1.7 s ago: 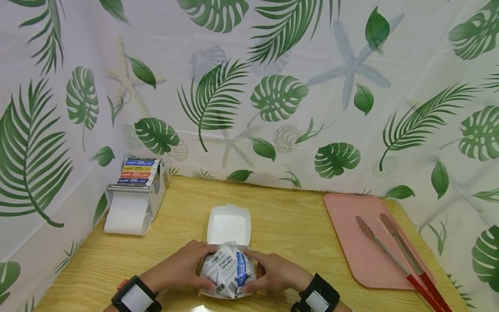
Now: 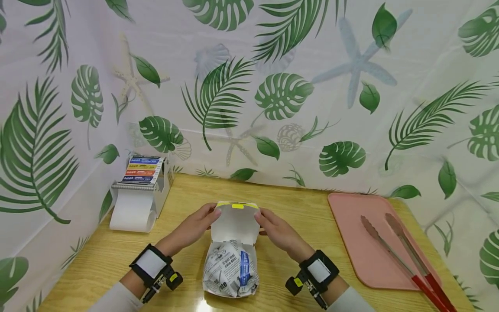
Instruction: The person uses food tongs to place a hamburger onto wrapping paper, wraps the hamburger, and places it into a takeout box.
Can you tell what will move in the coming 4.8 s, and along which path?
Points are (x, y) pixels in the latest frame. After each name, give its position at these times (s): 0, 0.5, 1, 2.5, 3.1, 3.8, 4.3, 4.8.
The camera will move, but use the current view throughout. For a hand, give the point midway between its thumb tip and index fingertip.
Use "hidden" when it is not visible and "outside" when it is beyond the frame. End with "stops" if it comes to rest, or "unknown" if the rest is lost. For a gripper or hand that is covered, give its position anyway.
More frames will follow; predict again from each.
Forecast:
yellow and white takeout box: (233, 244) (231, 257) (230, 266) (231, 265) (234, 257) (234, 253) stops
left hand: (230, 203) (229, 243) (224, 258) (228, 260) (230, 247) (231, 239) (232, 231) (232, 233)
right hand: (262, 206) (260, 233) (257, 253) (258, 257) (257, 249) (257, 241) (255, 234) (253, 236)

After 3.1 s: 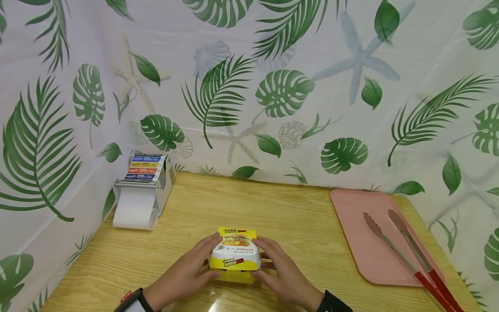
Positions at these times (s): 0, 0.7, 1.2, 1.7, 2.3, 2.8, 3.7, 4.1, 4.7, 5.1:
left hand: (232, 245) (232, 237) (233, 228) (234, 231) (234, 231) (234, 235) (232, 232) (238, 235) stops
right hand: (259, 246) (259, 239) (256, 232) (255, 234) (255, 232) (255, 235) (258, 235) (255, 236) stops

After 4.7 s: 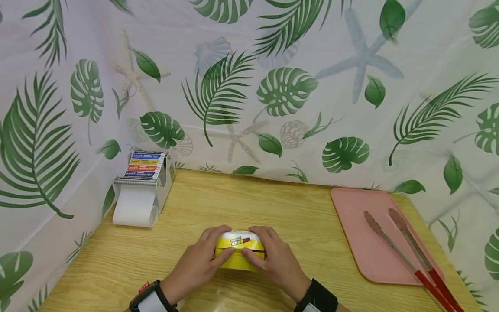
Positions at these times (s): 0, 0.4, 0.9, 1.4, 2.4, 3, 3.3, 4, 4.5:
left hand: (243, 231) (242, 235) (243, 237) (245, 238) (243, 239) (243, 236) (243, 235) (243, 234) (243, 242)

